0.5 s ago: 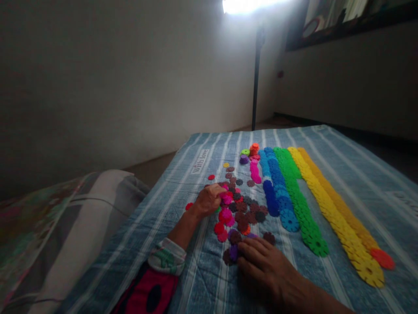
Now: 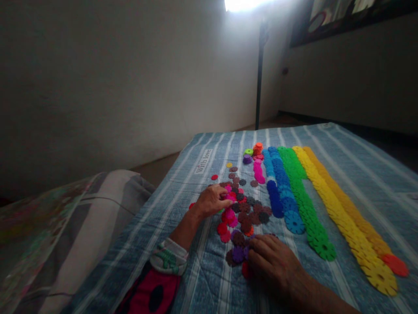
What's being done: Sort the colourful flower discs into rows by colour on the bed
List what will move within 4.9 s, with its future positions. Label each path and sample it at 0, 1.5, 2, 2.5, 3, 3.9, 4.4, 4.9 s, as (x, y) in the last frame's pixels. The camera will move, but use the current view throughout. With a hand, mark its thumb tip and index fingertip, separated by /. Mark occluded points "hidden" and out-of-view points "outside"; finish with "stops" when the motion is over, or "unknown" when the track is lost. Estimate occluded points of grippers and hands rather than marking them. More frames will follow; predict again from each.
pink flower disc: (231, 197) (234, 198) (236, 202) (238, 205) (237, 207) (262, 179) stops
left hand: (230, 201)/(226, 201) (228, 198)/(231, 201) (231, 200)/(236, 203) (236, 207)/(234, 207) (234, 211)/(234, 209) (259, 178)/(260, 179) (243, 178)/(245, 178) (252, 185)/(251, 183)
right hand: (251, 261)/(248, 264) (246, 262)/(248, 265) (244, 263)/(248, 264) stops

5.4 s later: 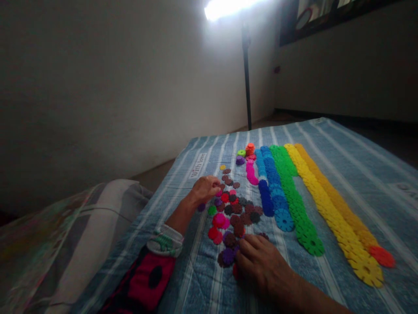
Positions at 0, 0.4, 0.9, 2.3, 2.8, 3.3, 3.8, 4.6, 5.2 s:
pink flower disc: (219, 192) (219, 192) (216, 194) (222, 215) (230, 168) (247, 164) (254, 180) stops
left hand: (219, 189)/(221, 190) (217, 195)/(218, 195) (216, 194)/(214, 194) (220, 222)/(222, 221) (232, 169)/(234, 168) (244, 169)/(248, 169) (249, 178)/(253, 179) (250, 183)/(256, 179) (249, 183)/(255, 179)

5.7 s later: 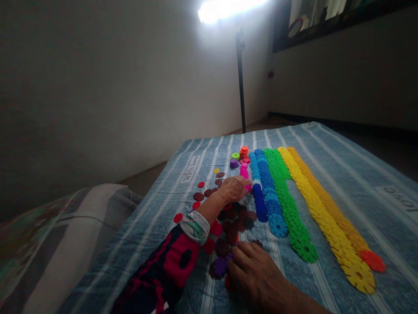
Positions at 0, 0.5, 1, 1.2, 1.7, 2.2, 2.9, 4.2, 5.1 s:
pink flower disc: (219, 231) (219, 231) (219, 231) (219, 231) (219, 231) (221, 227) (205, 207) (214, 213) (239, 192)
left hand: (247, 190)/(250, 186) (247, 189)/(250, 186) (233, 187)/(235, 184) (227, 191)/(231, 193) (214, 220)/(216, 221) (219, 235)/(222, 231) (206, 207)/(204, 208) (213, 217)/(217, 216) (239, 194)/(237, 195)
right hand: (228, 275)/(230, 272) (226, 274)/(230, 272) (228, 274)/(231, 274) (227, 275)/(231, 275) (231, 275)/(232, 280) (230, 276)/(230, 276) (234, 276)/(233, 281) (234, 276)/(233, 280) (231, 275)/(231, 276)

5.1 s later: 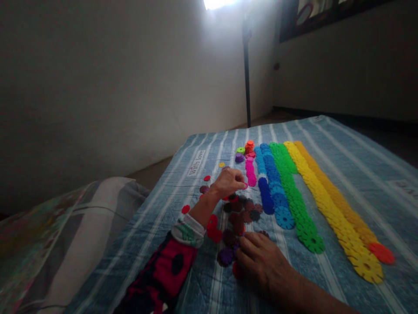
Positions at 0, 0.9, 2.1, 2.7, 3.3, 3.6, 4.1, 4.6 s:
pink flower disc: hidden hidden (253, 241) (253, 241) (245, 243) (245, 238) (255, 186) (254, 186)
left hand: (245, 187)/(243, 188) (239, 191)/(241, 192) (202, 184)/(206, 185) (200, 183)/(204, 183) (202, 184)/(205, 183) stops
right hand: (237, 262)/(238, 263) (237, 263)/(240, 264) (260, 235)/(259, 238) (248, 243)/(250, 242) (247, 242)/(249, 248) (249, 238)/(249, 242) (260, 185)/(262, 191) (256, 184)/(258, 188)

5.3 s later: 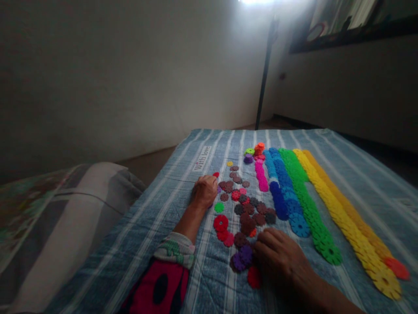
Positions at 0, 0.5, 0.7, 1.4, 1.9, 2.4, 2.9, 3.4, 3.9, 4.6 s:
small red disc: (216, 174) (216, 174) (216, 174) (218, 175) (208, 187) (212, 187) (214, 184) hidden hidden hidden
red flower disc: (212, 196) (212, 196) (212, 196) (212, 196) (212, 196) (212, 196) (212, 196) (222, 194) hidden hidden
left hand: (214, 181)/(217, 184) (211, 181)/(215, 181) (211, 181)/(215, 177) (215, 179)/(219, 178) (207, 195)/(209, 194) (211, 197)/(215, 191) (215, 190)/(216, 184) (227, 202)/(226, 196) (213, 198)/(210, 199) (214, 190)/(212, 191)
right hand: (256, 249)/(257, 260) (255, 248)/(257, 259) (255, 246)/(256, 259) (254, 247)/(256, 257) (255, 245)/(257, 255) (253, 245)/(257, 254) (253, 245)/(256, 254) stops

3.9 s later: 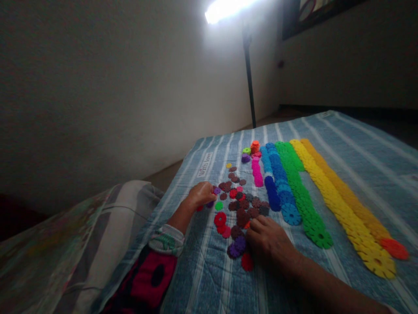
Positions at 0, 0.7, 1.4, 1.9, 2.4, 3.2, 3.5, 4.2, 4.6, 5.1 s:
red flower disc: (199, 208) (199, 208) (199, 208) (199, 208) (199, 208) (199, 208) (199, 204) (208, 211) hidden hidden
left hand: (213, 198)/(212, 200) (213, 191)/(212, 193) (253, 154)/(252, 154) (256, 150)/(255, 150) (254, 149)/(253, 149) (204, 195)/(206, 197) (200, 209)/(203, 204) (207, 216)/(209, 213) (218, 225)/(220, 224) (218, 222)/(219, 222)
right hand: (247, 236)/(250, 242) (245, 238)/(249, 242) (241, 239)/(245, 237) (238, 235)/(242, 231) (239, 237)/(243, 234) (246, 236)/(249, 242) stops

